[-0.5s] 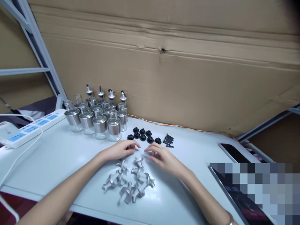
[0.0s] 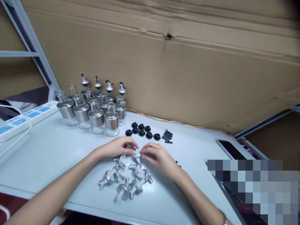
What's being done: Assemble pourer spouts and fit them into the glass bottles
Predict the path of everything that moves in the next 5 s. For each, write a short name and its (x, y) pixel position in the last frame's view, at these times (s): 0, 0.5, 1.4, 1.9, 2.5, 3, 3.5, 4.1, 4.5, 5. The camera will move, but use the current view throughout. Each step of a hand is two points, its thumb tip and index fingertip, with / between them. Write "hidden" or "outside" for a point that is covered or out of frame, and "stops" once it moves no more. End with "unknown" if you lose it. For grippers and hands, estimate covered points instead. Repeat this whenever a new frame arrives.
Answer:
silver pourer spout: (137, 157) (139, 154) (142, 147) (140, 145) (140, 145) (140, 145) (144, 143) (139, 141) (142, 140) (145, 143)
small black spout cap: hidden hidden hidden hidden hidden (152, 150) (142, 161) (150, 151) (156, 144) (154, 147)
left hand: (134, 154)/(137, 150) (137, 151)/(138, 151) (139, 150)/(138, 155) (136, 149)/(135, 152) (137, 149)/(136, 152) (137, 149)/(136, 152) (140, 146)/(140, 149) (136, 144)/(135, 147) (137, 141)/(138, 145) (139, 144)/(139, 147)
right hand: (142, 157)/(139, 157) (143, 152)/(140, 154) (149, 147)/(148, 151) (170, 152)/(169, 156) (173, 161)/(173, 164) (155, 150)/(149, 151) (158, 145)/(154, 147) (142, 159)/(137, 163) (157, 145)/(155, 146) (155, 148)/(154, 149)

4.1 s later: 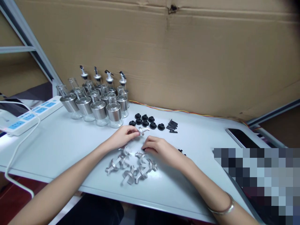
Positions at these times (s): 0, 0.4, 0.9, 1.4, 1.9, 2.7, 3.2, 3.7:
silver pourer spout: (142, 131) (146, 130) (148, 133) (148, 133) (150, 135) (154, 136) (153, 139) (161, 132)
small black spout cap: (154, 140) (160, 133) (158, 136) (157, 138) (158, 139) (163, 140) (162, 143) hidden
round black stopper: (132, 123) (132, 123) (132, 123) (132, 123) (132, 123) (134, 123) (131, 125) (147, 129)
left hand: (140, 134)/(139, 137) (141, 131)/(141, 135) (143, 134)/(143, 137) (140, 133)/(141, 136) (142, 136)/(142, 137) (133, 124)/(136, 122) (130, 126)/(134, 126) (144, 130)/(143, 127)
right hand: (146, 148)/(142, 152) (161, 134)/(159, 135) (159, 136)/(157, 138) (157, 139)/(153, 129) (157, 139)/(153, 133) (162, 133)/(158, 137) (161, 136)/(157, 139) (166, 132)/(163, 132)

